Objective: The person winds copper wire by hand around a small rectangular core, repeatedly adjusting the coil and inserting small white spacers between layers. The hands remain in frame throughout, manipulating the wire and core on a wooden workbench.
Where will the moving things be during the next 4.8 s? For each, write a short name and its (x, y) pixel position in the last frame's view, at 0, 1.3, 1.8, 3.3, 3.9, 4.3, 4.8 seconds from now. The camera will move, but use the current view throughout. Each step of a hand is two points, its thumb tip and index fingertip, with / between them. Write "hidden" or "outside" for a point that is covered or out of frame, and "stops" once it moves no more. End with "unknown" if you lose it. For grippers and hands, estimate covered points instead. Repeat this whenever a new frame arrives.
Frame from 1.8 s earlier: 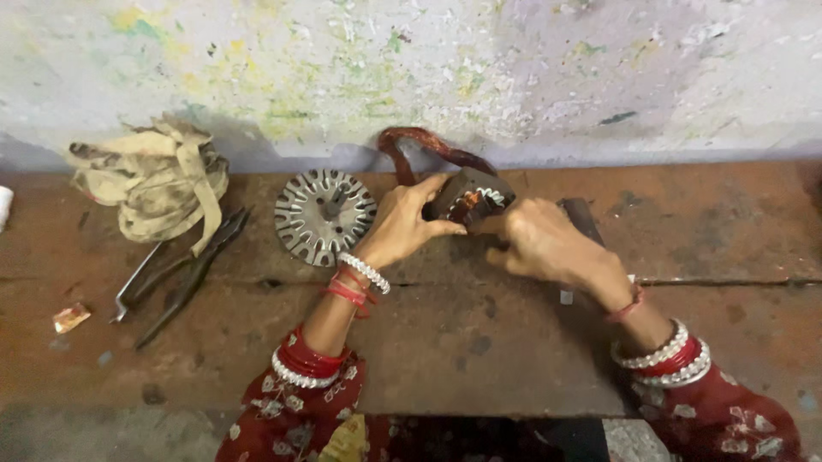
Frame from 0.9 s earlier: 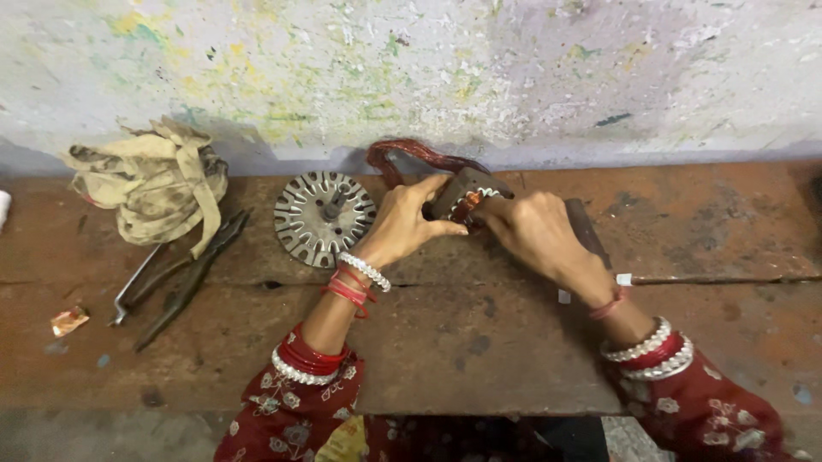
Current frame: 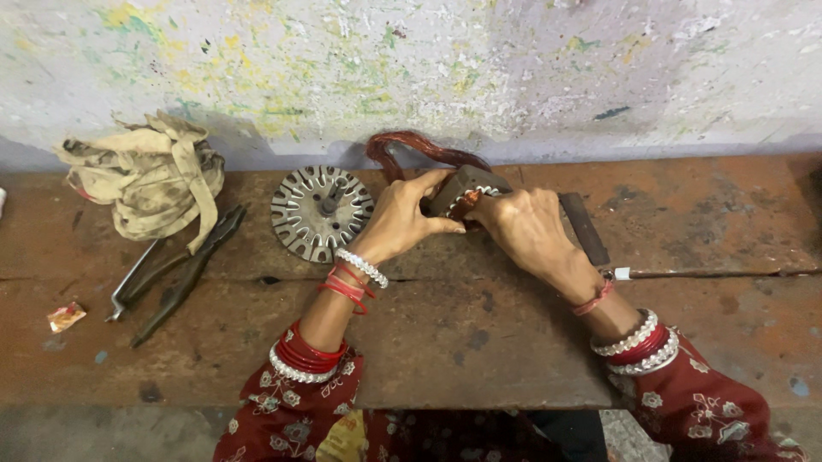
right hand: (483, 213)/(486, 212) (475, 215)/(484, 210) (476, 215)/(481, 207) (493, 220)/(488, 212) (482, 239)/(513, 235) (475, 238)/(479, 220) (460, 247)/(474, 219)

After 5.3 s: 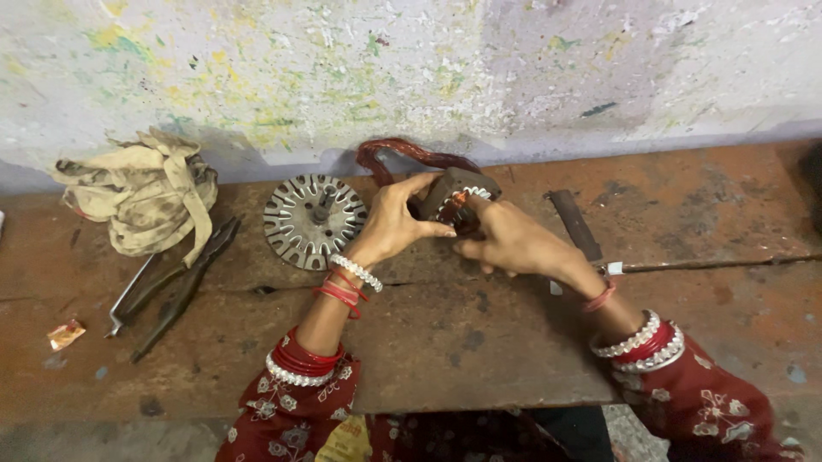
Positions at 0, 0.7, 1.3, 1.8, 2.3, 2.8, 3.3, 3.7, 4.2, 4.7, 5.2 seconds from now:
copper wire coil: (411, 151) (412, 151) (410, 152) (408, 151) (406, 154) (407, 151) (428, 147) (422, 149) (423, 149) (420, 156) (413, 161)
left hand: (452, 235)/(439, 173) (452, 235)/(441, 175) (452, 237)/(439, 176) (450, 236)/(440, 174) (454, 233)/(437, 176) (454, 234)/(438, 187) (455, 239)/(434, 191) (462, 240)/(442, 179) (454, 238)/(439, 193) (452, 241)/(438, 195) (455, 238)/(444, 183)
right hand: (465, 248)/(466, 217) (465, 250)/(467, 228) (470, 253)/(470, 225) (476, 247)/(468, 229) (467, 242)/(471, 219) (484, 234)/(473, 224) (485, 245)/(479, 238) (471, 252)/(475, 224) (473, 244)/(482, 243) (487, 258)/(488, 249) (467, 228)/(468, 176)

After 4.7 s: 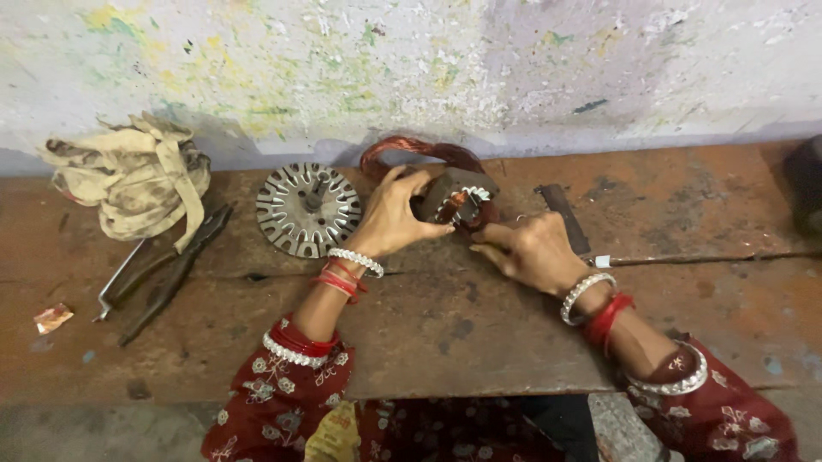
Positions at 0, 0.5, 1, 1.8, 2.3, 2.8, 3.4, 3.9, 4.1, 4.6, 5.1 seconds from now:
copper wire coil: (416, 146) (409, 150) (408, 149) (407, 151) (406, 151) (408, 151) (405, 154) stops
right hand: (480, 248)/(482, 240) (462, 218)/(463, 167) (464, 220)/(461, 178) (463, 219)/(464, 176) (463, 221)/(466, 179) (464, 218)/(467, 178) (461, 218)/(463, 178) (466, 236)/(474, 216) (470, 236)/(469, 216) (464, 231)/(470, 214) (463, 230)/(466, 216)

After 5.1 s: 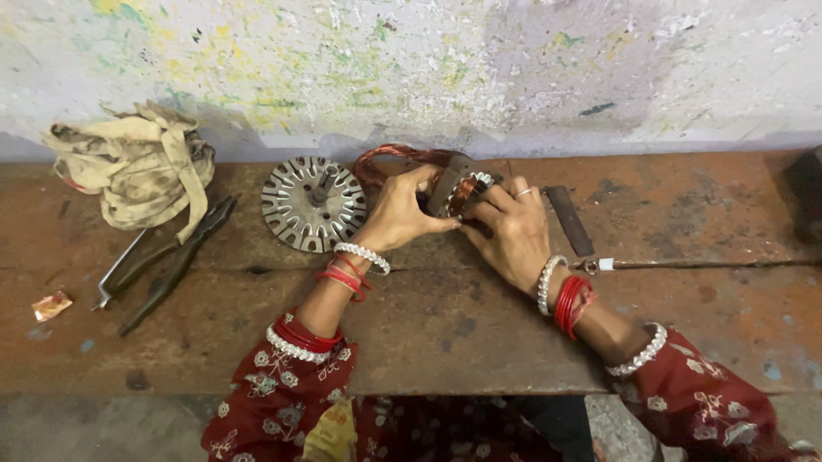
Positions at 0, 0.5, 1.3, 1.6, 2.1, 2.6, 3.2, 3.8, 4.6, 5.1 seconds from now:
left hand: (458, 223)/(446, 178) (454, 225)/(442, 186) (450, 223)/(444, 175) (456, 215)/(443, 165) (461, 206)/(441, 165) (454, 213)/(452, 178) (456, 218)/(453, 179) stops
right hand: (468, 228)/(472, 214) (468, 233)/(468, 218) (477, 241)/(464, 224) (476, 234)/(464, 219) (482, 231)/(467, 214) (478, 234)/(462, 217) (492, 229)/(484, 212) (470, 199)/(469, 158) (465, 202)/(460, 160) (466, 202)/(461, 159)

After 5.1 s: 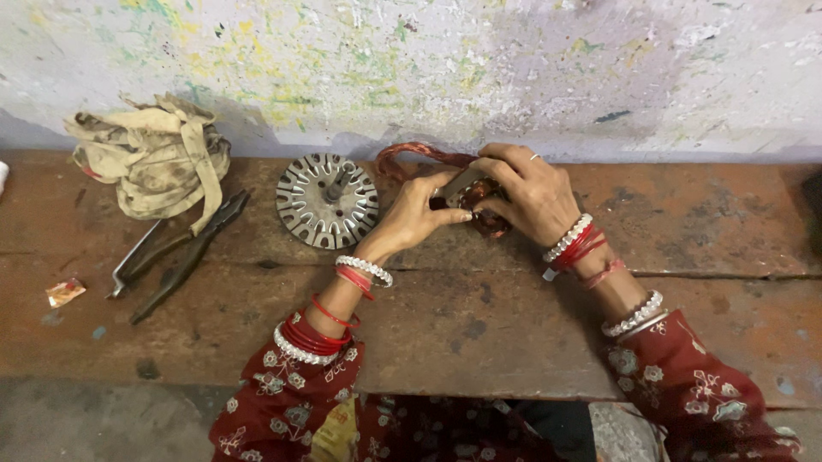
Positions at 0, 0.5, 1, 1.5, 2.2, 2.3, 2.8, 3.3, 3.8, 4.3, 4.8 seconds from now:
right hand: (479, 202)/(476, 159) (486, 209)/(479, 155) (482, 211)/(494, 152) (483, 212)/(493, 160) (484, 211)/(490, 166) (485, 212)/(491, 167) (484, 213)/(490, 167) (483, 212)/(486, 173) (484, 210)/(489, 179) stops

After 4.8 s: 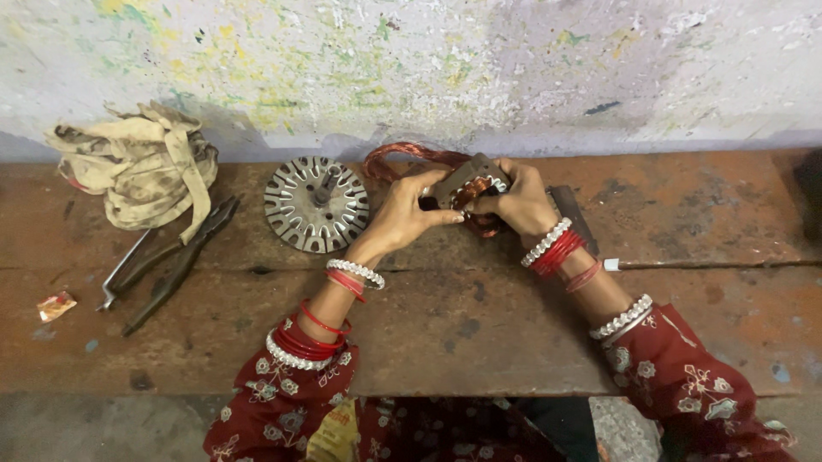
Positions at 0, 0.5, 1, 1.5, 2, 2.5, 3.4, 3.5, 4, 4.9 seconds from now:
right hand: (471, 207)/(473, 179) (476, 207)/(473, 176) (497, 193)/(493, 150) (499, 221)/(490, 212) (486, 207)/(489, 208) (476, 204)/(494, 210) (473, 207)/(489, 205) (474, 206)/(488, 204) (477, 205)/(482, 198) (475, 206)/(483, 199)

